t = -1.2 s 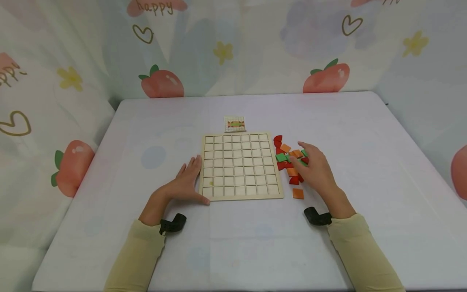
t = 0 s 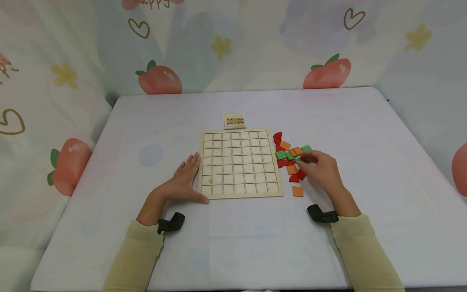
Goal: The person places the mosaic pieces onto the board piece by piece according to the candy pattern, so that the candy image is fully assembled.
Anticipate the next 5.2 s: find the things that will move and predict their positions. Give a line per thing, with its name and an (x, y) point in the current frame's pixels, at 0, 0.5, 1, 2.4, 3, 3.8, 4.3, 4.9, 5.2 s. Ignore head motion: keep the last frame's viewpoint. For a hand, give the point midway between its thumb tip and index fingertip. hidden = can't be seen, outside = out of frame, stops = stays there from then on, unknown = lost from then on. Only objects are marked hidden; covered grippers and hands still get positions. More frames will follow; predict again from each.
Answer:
orange square tile: (292, 170) (292, 170) (292, 170) (291, 168) (292, 170) (287, 163) (283, 160) (280, 159) (277, 159)
right hand: (306, 159) (300, 165) (297, 168) (299, 172) (298, 173) (291, 164) (287, 161) (284, 160) (282, 160)

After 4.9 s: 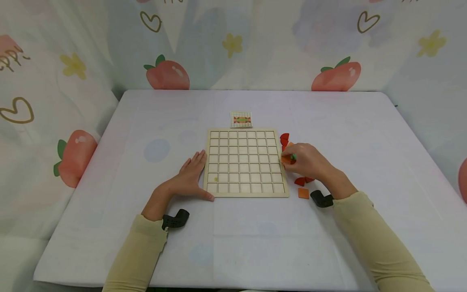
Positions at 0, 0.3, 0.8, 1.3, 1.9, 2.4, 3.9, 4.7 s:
orange square tile: (287, 160) (284, 160) (280, 159) (278, 158) (275, 159) stops
right hand: (290, 162) (288, 161) (285, 161) (284, 160) (280, 160) (280, 161) (280, 163) (284, 163)

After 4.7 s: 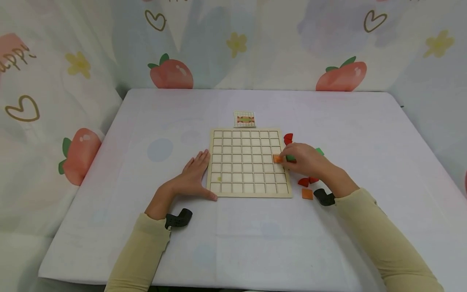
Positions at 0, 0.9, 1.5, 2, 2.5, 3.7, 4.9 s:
right hand: (288, 163) (303, 170) (314, 178) (318, 179) (318, 181) (315, 180) (318, 175)

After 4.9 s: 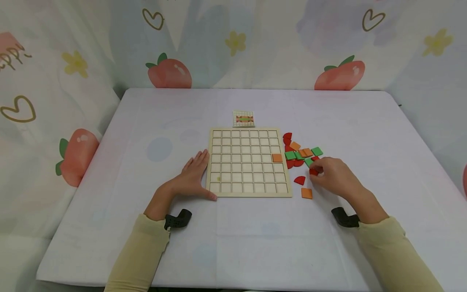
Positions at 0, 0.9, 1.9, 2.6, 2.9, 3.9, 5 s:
red quarter-circle tile: (314, 171) (296, 156) (283, 149) (278, 146) (278, 146) (276, 150) (275, 150)
right hand: (317, 175) (300, 159) (286, 151) stops

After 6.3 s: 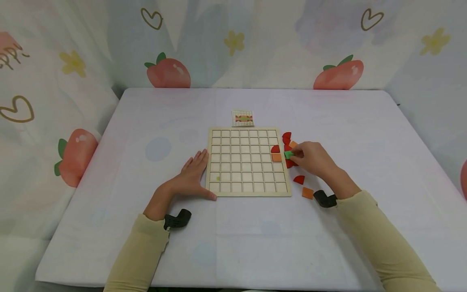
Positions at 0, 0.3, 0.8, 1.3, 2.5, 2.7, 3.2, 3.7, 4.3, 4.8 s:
red quarter-circle tile: hidden hidden (297, 162) (297, 162) (299, 162) (299, 163) (299, 163) (300, 163) (296, 162) (285, 163)
right hand: (298, 157) (302, 159) (304, 163) (303, 163) (303, 164) (304, 164) (304, 165) (306, 166) (302, 163) (291, 166)

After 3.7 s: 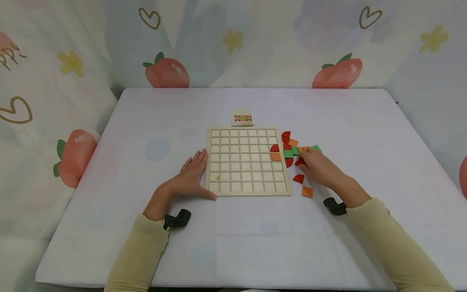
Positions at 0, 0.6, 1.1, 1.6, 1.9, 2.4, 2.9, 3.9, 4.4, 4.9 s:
red quarter-circle tile: (299, 162) (295, 161) (284, 163) (280, 165) stops
right hand: (305, 165) (301, 162) (291, 165) (286, 168) stops

